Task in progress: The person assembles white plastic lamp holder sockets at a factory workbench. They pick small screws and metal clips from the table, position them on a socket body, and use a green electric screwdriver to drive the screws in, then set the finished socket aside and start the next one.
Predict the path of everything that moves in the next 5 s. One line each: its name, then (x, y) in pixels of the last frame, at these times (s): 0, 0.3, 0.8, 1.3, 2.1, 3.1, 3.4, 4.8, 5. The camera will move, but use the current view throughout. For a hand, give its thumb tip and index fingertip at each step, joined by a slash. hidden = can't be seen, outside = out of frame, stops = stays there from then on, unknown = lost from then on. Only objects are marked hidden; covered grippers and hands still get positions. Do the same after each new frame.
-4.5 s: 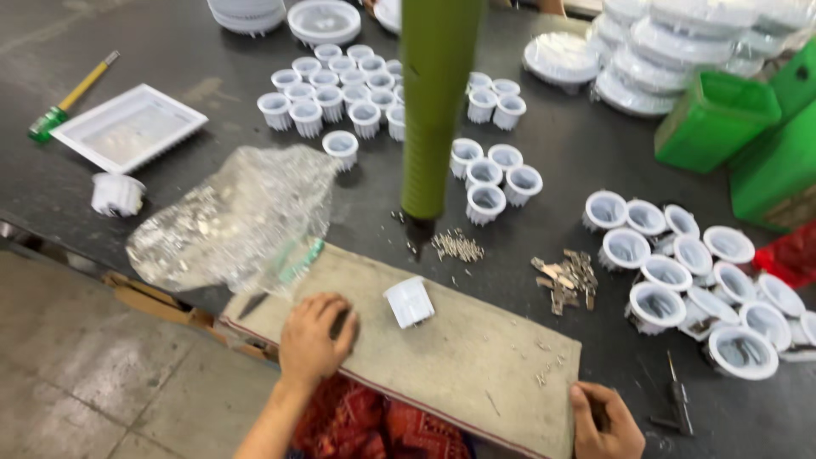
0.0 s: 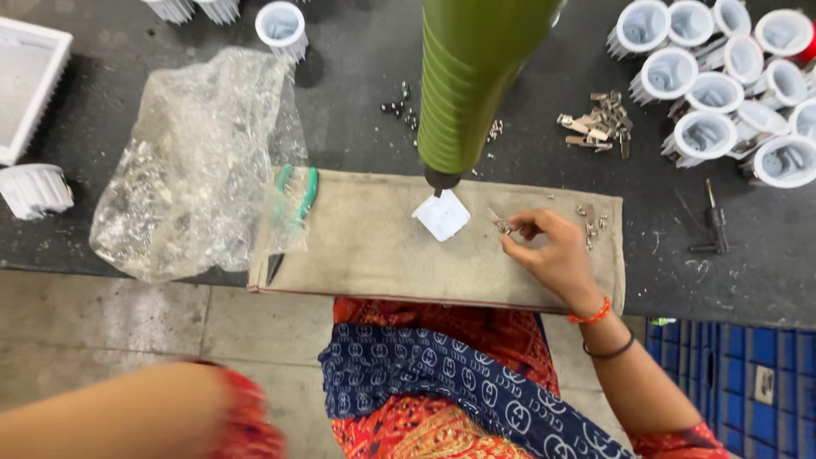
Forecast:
metal spring clip: (501, 224) (458, 216) (449, 223) (448, 220) (449, 220) (448, 212) stops
left hand: (87, 310)/outside (454, 247)/(425, 182) (450, 246)/(442, 188) (453, 236)/(444, 192) (457, 231)/(447, 190) (457, 233)/(446, 183) stops
right hand: (505, 238)/(512, 223) (462, 232)/(469, 213) (449, 236)/(454, 218) (450, 233)/(455, 223) (485, 181)/(476, 156) (457, 218)/(455, 210) (457, 216)/(453, 206) (465, 220)/(455, 208) (463, 222)/(452, 214)

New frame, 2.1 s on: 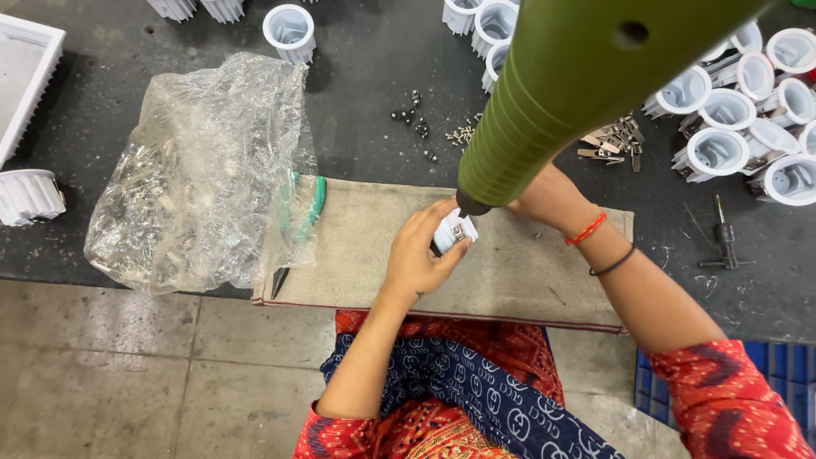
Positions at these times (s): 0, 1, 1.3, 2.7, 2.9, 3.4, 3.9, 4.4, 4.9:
green electric screwdriver: (574, 83) (574, 83) (574, 83) (574, 83) (574, 83) (574, 83) (574, 83) (554, 98) (608, 169)
right hand: (494, 189)/(485, 164) (468, 229)/(466, 221) (467, 227)/(464, 216) (477, 231)/(467, 219) (474, 233)/(464, 224) (465, 223)/(466, 213) (466, 221)/(466, 213) (578, 117)/(586, 97) (545, 168)/(566, 151)

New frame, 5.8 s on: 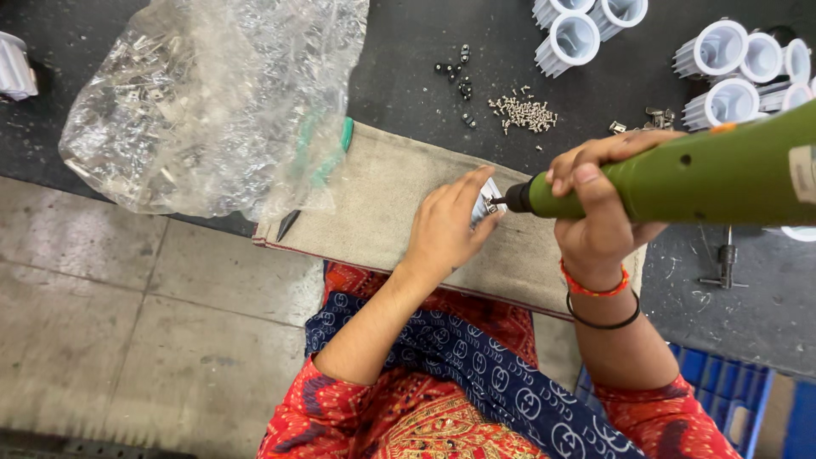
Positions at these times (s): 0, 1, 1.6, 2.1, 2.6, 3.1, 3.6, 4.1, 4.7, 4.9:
white plastic lamp socket: (486, 203) (488, 204) (487, 203) (488, 201) (483, 198) (468, 203) (458, 201) stops
green electric screwdriver: (682, 176) (646, 180) outside outside outside outside stops
metal spring clip: (490, 204) (484, 198) (490, 203) (488, 206) (490, 203) (554, 195) (632, 240) stops
left hand: (497, 215)/(487, 165) (501, 222)/(491, 172) (496, 217)/(485, 172) (497, 215)/(487, 169) (497, 210)/(485, 163) (480, 229)/(464, 160) (470, 225)/(451, 165) stops
right hand: (587, 166)/(623, 153) (597, 186)/(637, 165) outside/(790, 102) outside (554, 181)/(575, 161) (530, 190)/(522, 188) (595, 240)/(611, 236) (576, 195)/(567, 187) (537, 195)/(533, 185) (539, 195)/(538, 190)

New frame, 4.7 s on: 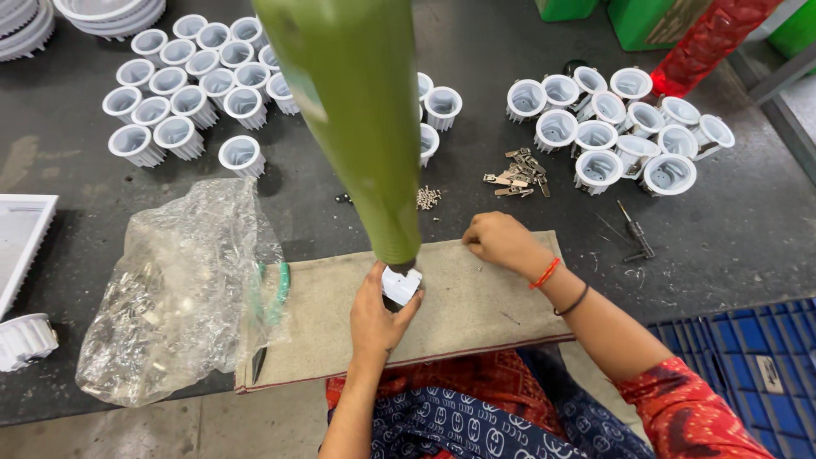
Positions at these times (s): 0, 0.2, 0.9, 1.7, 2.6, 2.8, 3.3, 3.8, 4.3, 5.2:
metal spring clip: (510, 193) (510, 193) (513, 194) (414, 279) (411, 278) (411, 277) (413, 282) (415, 279) (416, 275) (422, 269)
left hand: (420, 293)/(383, 257) (420, 295)/(383, 257) (423, 295)/(390, 256) (423, 295)/(397, 257) (421, 296)/(398, 251) (423, 289)/(405, 253) stops
right hand: (472, 247)/(466, 241) (473, 246)/(472, 243) (525, 200)/(528, 191) (411, 291)/(411, 272) (410, 289)/(416, 275) (416, 286)/(417, 276) (434, 219)/(436, 215) (438, 222)/(439, 216) (426, 285)/(419, 273) (428, 269)/(428, 265)

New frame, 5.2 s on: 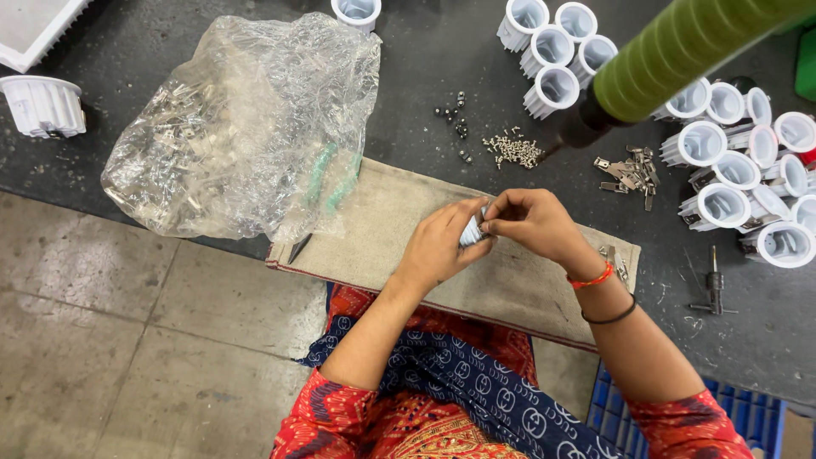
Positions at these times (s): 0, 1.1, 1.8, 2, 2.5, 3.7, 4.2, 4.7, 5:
green electric screwdriver: (669, 54) (672, 200) (661, 197) (659, 200) (661, 222) (767, 78) (636, 52) (528, 57) (656, 142)
metal spring clip: (482, 223) (485, 230) (486, 229) (488, 231) (492, 233) (482, 228) (508, 246) (537, 266) (537, 266)
right hand: (487, 226)/(488, 222) (605, 192)/(646, 165) (587, 192)/(621, 169) (580, 193)/(616, 169) (584, 209)/(650, 162) (528, 208)/(544, 186) (507, 232)/(511, 224) (493, 99)/(511, 69) (556, 183)/(613, 128)

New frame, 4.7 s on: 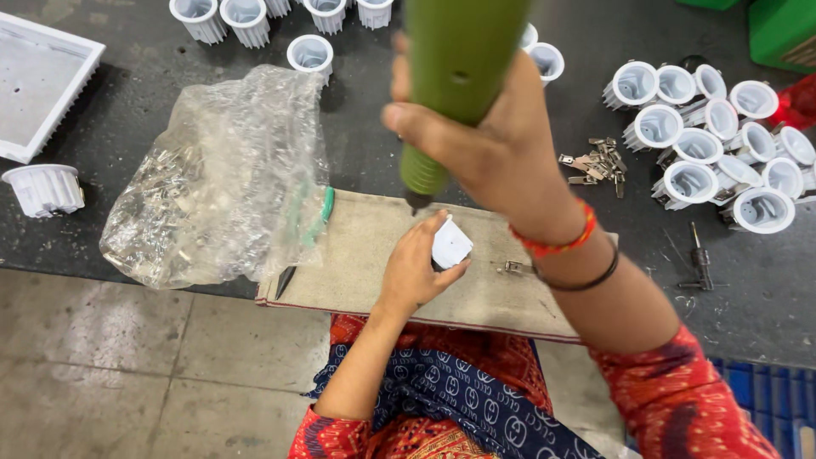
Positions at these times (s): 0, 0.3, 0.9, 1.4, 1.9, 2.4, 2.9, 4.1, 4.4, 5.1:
white plastic lamp socket: (450, 244) (454, 245) (456, 244) (458, 245) (460, 245) (452, 250) (475, 334) (444, 253) stops
green electric screwdriver: (456, 77) (594, 132) (618, 186) (614, 198) (593, 197) (603, 110) (653, 140) (419, 71) stops
metal spring clip: (515, 268) (515, 268) (515, 268) (515, 268) (515, 268) (515, 268) (515, 268) (506, 263) (496, 252) (455, 252)
left hand: (466, 262)/(444, 212) (468, 264)/(448, 213) (471, 264)/(451, 213) (472, 265)/(452, 214) (471, 266)/(452, 214) (468, 270)/(446, 210) (495, 369)/(473, 281) (460, 273)/(442, 222) stops
right hand: (405, 123)/(419, 94) (500, 185)/(539, 128) (530, 199)/(547, 179) (536, 207)/(552, 188) (532, 215)/(546, 192) (519, 186)/(523, 154) (647, 174)/(637, 131) (523, 266)/(512, 262) (499, 255)/(513, 249) (455, 266)/(460, 250)

